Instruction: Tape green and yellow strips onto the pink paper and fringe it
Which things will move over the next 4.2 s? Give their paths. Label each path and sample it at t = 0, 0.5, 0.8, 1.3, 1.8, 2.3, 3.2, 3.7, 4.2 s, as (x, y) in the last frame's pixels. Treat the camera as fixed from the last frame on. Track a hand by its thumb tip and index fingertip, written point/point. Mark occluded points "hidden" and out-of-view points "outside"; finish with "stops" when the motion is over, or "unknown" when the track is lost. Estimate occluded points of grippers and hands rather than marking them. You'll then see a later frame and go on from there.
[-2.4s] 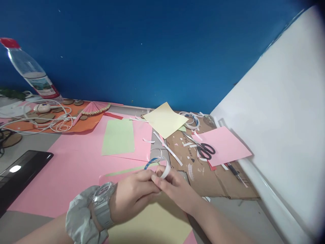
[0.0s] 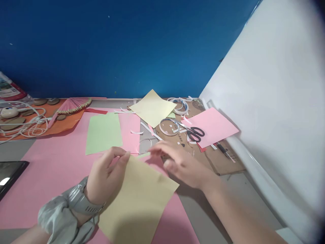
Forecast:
yellow paper sheet with taped edge: (136, 200) (166, 111) (121, 135) (132, 141) (130, 126) (135, 127) (162, 128) (97, 104) (112, 110)
left hand: (126, 155)/(126, 160) (115, 169)/(133, 163) (110, 138)/(116, 130) unknown
right hand: (157, 160)/(149, 149) (188, 140)/(181, 128) (160, 151)/(148, 141) (146, 178)/(140, 167) (154, 147)/(154, 152) (154, 147)/(150, 153) (151, 160)/(145, 173) (174, 141)/(169, 126) (195, 134)/(195, 134)

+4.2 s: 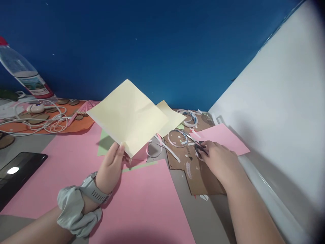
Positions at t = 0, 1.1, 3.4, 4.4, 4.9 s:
yellow paper sheet with taped edge: (128, 117) (129, 118) (122, 116) (147, 145) (147, 148)
black-handled scissors: (197, 144) (197, 145) hidden (151, 174) (177, 152)
left hand: (126, 144)/(126, 155) (125, 145)/(126, 156) (122, 147)/(127, 151) (145, 161)/(144, 175) (135, 155)/(136, 163)

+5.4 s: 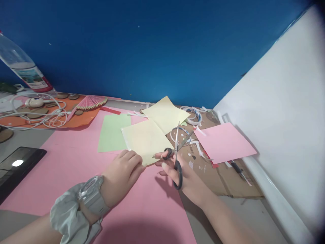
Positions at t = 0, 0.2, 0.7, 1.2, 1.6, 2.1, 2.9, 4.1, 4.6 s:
yellow paper sheet with taped edge: (145, 141) (143, 141) (151, 144) (153, 145) (155, 144) (143, 147) (145, 153) (158, 149) (139, 137)
black-handled scissors: (176, 155) (171, 157) (182, 153) (188, 153) (198, 156) (203, 154) (184, 162) (194, 160) (165, 184)
left hand: (145, 166)/(140, 170) (146, 170)/(142, 174) (144, 172)/(147, 172) (146, 177)/(145, 173) (145, 161)/(154, 186) (149, 165)/(146, 179) (158, 179)/(156, 189) (146, 165)/(145, 178) (132, 151)/(134, 160)
right hand: (163, 163)/(161, 159) (160, 166)/(158, 161) (167, 158)/(168, 159) (170, 157)/(170, 156) (172, 159)/(170, 160) (179, 152)/(178, 153) (160, 166)/(160, 171) (165, 161)/(169, 175) (174, 200)/(160, 210)

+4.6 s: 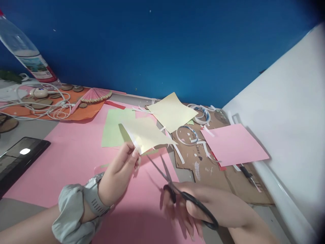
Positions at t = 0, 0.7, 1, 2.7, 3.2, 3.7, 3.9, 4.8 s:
yellow paper sheet with taped edge: (145, 134) (152, 142) (155, 140) (153, 144) (154, 145) (152, 144) stops
black-handled scissors: (172, 186) (163, 176) (165, 174) (160, 179) (160, 179) (162, 181) stops
left hand: (138, 148)/(139, 158) (151, 162)/(151, 176) (150, 162)/(152, 178) (149, 165)/(146, 182) (152, 165)/(148, 184) (150, 168)/(147, 186) stops
right hand: (183, 205)/(165, 211) (164, 192)/(152, 185) (169, 190)/(153, 188) (159, 201)/(160, 210) (156, 205)/(158, 209) (162, 209)/(158, 203) (160, 203)/(157, 202) (158, 204)/(157, 202)

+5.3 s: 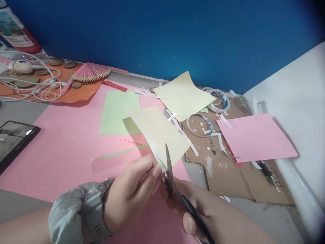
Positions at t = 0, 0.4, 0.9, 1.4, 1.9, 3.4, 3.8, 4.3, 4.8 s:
black-handled scissors: (171, 178) (171, 178) (170, 177) (169, 175) (169, 173) (166, 170) stops
left hand: (161, 165)/(156, 186) (161, 164)/(156, 186) (162, 164)/(159, 188) (159, 162)/(156, 184) (159, 162)/(158, 184) (157, 161)/(155, 183) (156, 161)/(155, 183) (155, 161)/(153, 183) (154, 157)/(151, 180)
right hand: (167, 210)/(163, 203) (165, 203)/(163, 200) (167, 219)/(168, 205) (165, 210)/(167, 206) (166, 212)/(173, 208) (159, 204)/(171, 205) (157, 203)/(173, 204) (160, 201)/(176, 204) (158, 198)/(177, 205)

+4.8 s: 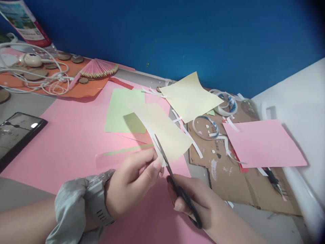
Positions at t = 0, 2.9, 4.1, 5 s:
yellow paper sheet with taped edge: (163, 131) (153, 126) (163, 136) (169, 140)
black-handled scissors: (169, 169) (185, 185) (176, 181) (175, 181)
left hand: (160, 157)/(157, 179) (146, 134)/(144, 150) (157, 149)/(154, 164) (166, 157)/(159, 173)
right hand: (163, 198)/(181, 206) (189, 212)/(183, 219) (173, 208)/(168, 208) (170, 211)/(170, 206)

